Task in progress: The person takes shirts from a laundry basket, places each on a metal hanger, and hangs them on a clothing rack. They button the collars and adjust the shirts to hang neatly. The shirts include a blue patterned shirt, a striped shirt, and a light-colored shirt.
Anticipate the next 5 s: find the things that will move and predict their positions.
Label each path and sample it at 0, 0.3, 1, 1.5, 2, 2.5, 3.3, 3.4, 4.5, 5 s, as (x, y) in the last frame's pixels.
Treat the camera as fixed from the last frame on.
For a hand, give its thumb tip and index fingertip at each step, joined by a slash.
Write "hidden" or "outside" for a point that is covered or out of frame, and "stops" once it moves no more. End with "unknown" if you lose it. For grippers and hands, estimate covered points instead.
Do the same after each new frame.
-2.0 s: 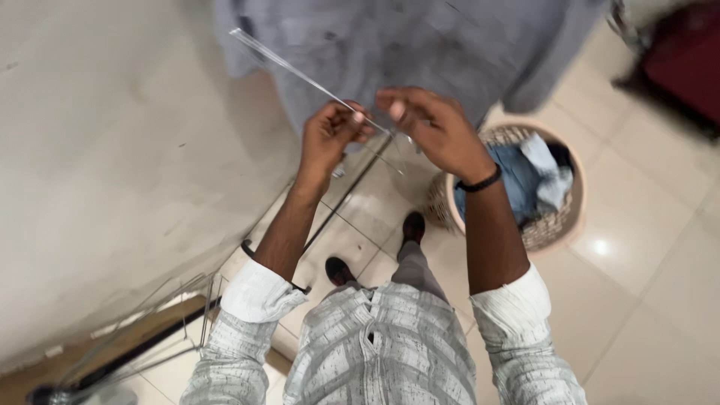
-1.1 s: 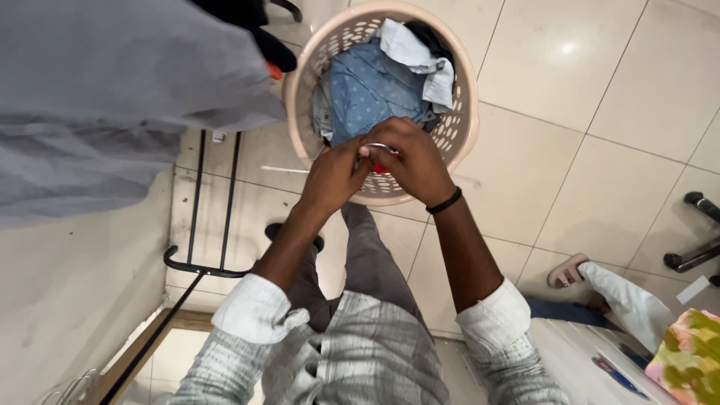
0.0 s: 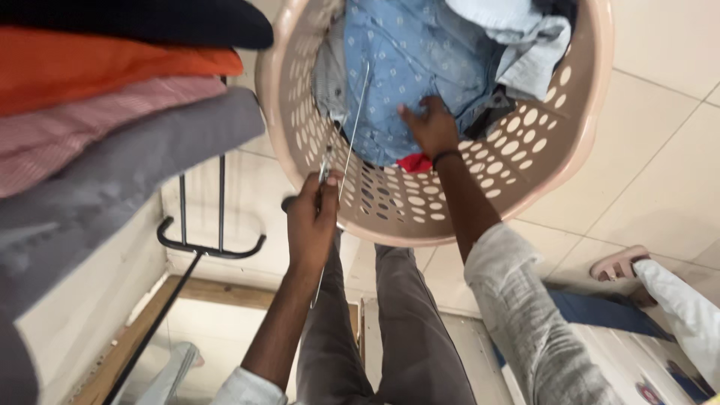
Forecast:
metal wire hanger: (339, 178) (343, 184) (297, 272) outside outside outside outside outside outside outside
blue patterned denim shirt: (407, 73) (418, 74) (337, 303) (187, 383) outside outside outside outside outside outside
left hand: (334, 180)/(344, 178) (338, 192)/(344, 184) (331, 315)/(313, 289) outside outside outside outside outside outside outside
right hand: (404, 113)/(423, 109) (406, 97)/(411, 108) outside/(318, 401) (294, 260)/(302, 222) outside/(51, 395) outside outside outside outside outside

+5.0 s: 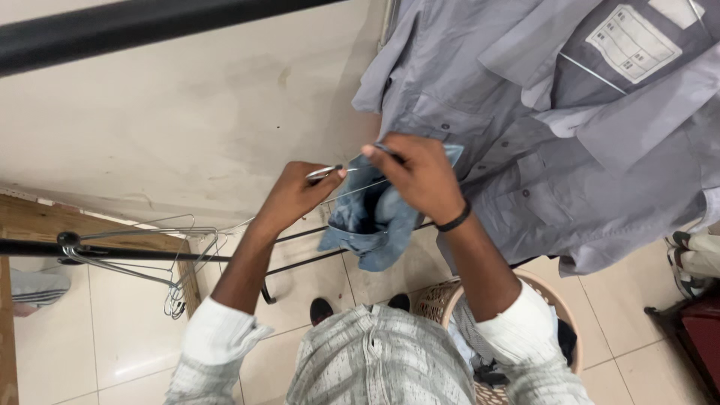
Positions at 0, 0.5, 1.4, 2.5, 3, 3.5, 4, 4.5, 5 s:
metal wire hanger: (338, 182) (322, 179) (383, 173) (429, 177) (455, 156) (448, 160) (406, 169) (404, 156) (379, 130)
blue patterned denim shirt: (380, 211) (367, 198) (409, 214) (434, 212) (431, 205) (412, 189) (396, 195) (373, 197) (370, 167)
left hand: (341, 170)/(323, 191) (318, 180)/(313, 185) (366, 164)/(366, 154) (385, 202)/(387, 173) (327, 136)/(335, 127) (289, 118)/(290, 101) (425, 209)/(429, 195) (346, 156)/(331, 140) (299, 136)/(300, 124)
right hand: (369, 146)/(390, 157) (403, 125)/(419, 135) (403, 154)/(412, 152) (476, 163)/(465, 166) (484, 154)/(483, 153) (470, 157)/(467, 156) (406, 159)/(408, 151) (425, 151)/(425, 144) (449, 156)/(457, 119)

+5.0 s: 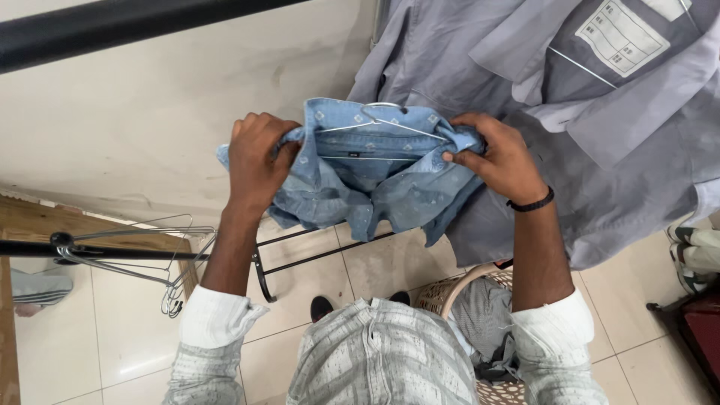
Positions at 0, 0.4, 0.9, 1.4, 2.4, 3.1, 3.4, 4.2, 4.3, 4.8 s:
metal wire hanger: (375, 135) (366, 112) (396, 46) (418, 59) (421, 74) stops
blue patterned denim shirt: (366, 171) (361, 165) (381, 129) (411, 146) (392, 137) (396, 133) (399, 134) (389, 131) (388, 131) (382, 137)
left hand: (295, 143)/(295, 131) (286, 105)/(291, 94) (280, 25)/(285, 11) (302, 65)/(282, 37) (362, 185)/(347, 180) (377, 172)/(375, 178) (375, 175)/(372, 183) (384, 187)/(351, 168) (369, 187)/(332, 170) (367, 177)/(342, 153)
right hand: (444, 158)/(451, 122) (449, 150)/(459, 126) (501, 109)/(521, 91) (528, 137)/(553, 107) (409, 196)/(430, 189) (404, 181)/(430, 166) (409, 176)/(428, 163) (394, 183)/(408, 195) (389, 193)/(402, 198) (381, 205)/(388, 204)

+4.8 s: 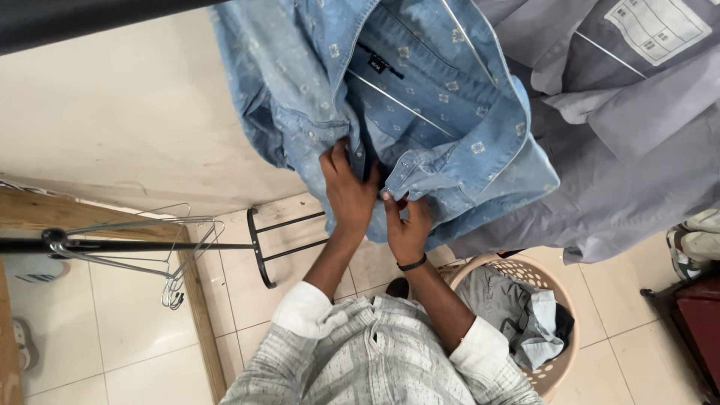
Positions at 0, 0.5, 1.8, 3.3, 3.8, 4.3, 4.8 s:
blue patterned denim shirt: (388, 124) (417, 135) (423, 139) (400, 119) (396, 116) (409, 114) (406, 120)
left hand: (372, 165)/(346, 139) (353, 178)/(341, 170) (385, 179)/(383, 175) (387, 163)/(384, 153) (388, 138)/(346, 97) (387, 130)/(370, 111) (393, 126)/(379, 116)
right hand: (386, 195)/(393, 193) (399, 192)/(405, 188) (399, 184)/(404, 178) (408, 162)/(423, 169) (388, 190)/(403, 189) (417, 129)/(477, 120) (424, 134)/(432, 132)

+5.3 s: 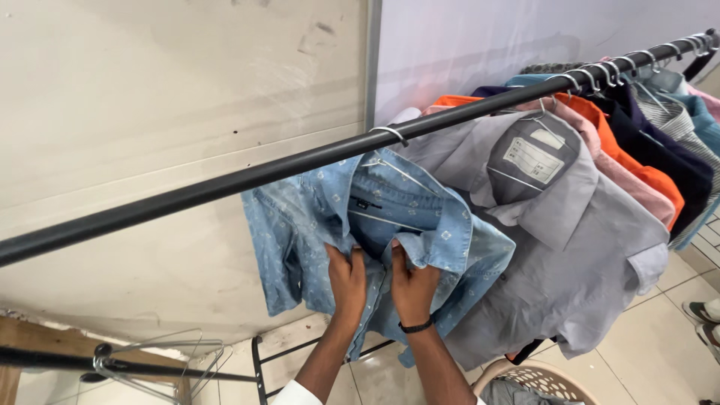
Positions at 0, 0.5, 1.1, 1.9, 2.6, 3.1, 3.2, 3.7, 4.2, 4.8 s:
left hand: (357, 245)/(340, 237) (372, 236)/(358, 219) (373, 242)/(364, 235) (379, 245)/(378, 240) (373, 252)/(374, 247) (378, 214)/(358, 213) (366, 209)/(357, 211) (350, 203)/(351, 202) (356, 216)/(355, 208) (375, 227)/(364, 213)
right hand: (395, 243)/(396, 245) (395, 229)/(408, 220) (394, 236)/(410, 228) (382, 259)/(393, 246) (390, 256)/(398, 251) (400, 242)/(414, 253) (407, 240)/(415, 253) (406, 237)/(417, 244) (402, 239)/(420, 238) (404, 235)/(415, 230)

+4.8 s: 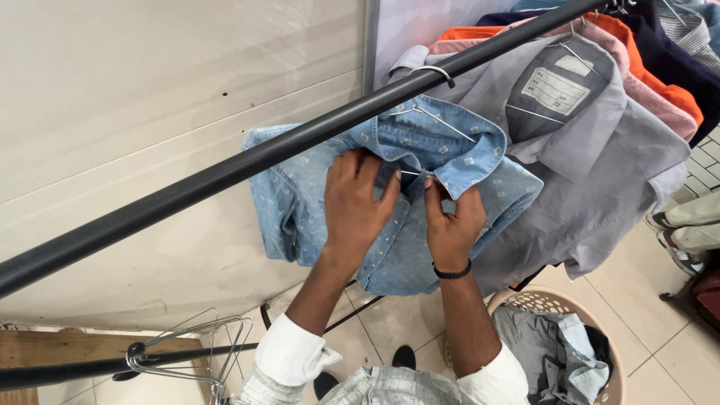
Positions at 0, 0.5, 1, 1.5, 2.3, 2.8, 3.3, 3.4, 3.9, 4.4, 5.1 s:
blue patterned denim shirt: (396, 191) (403, 194) (403, 192) (398, 193) (395, 196) (392, 202) (388, 197) (387, 197) (386, 197) (376, 193) (356, 193)
left hand: (397, 174)/(383, 161) (387, 170)/(383, 162) (378, 171)/(378, 162) (376, 180)/(372, 174) (391, 176)/(397, 176) (396, 185)/(399, 181) (385, 178)/(393, 177) (383, 177)/(391, 177) (385, 183)/(392, 176) (392, 185)/(384, 181) (400, 185)/(383, 156)
right hand: (428, 180)/(440, 173) (438, 162)/(438, 154) (425, 171)/(428, 170) (433, 165)/(430, 159) (409, 184)/(413, 177) (408, 188)/(415, 180) (395, 187)/(405, 183) (395, 190)/(400, 184) (391, 199)/(403, 183) (406, 187)/(415, 174) (408, 182)/(420, 150)

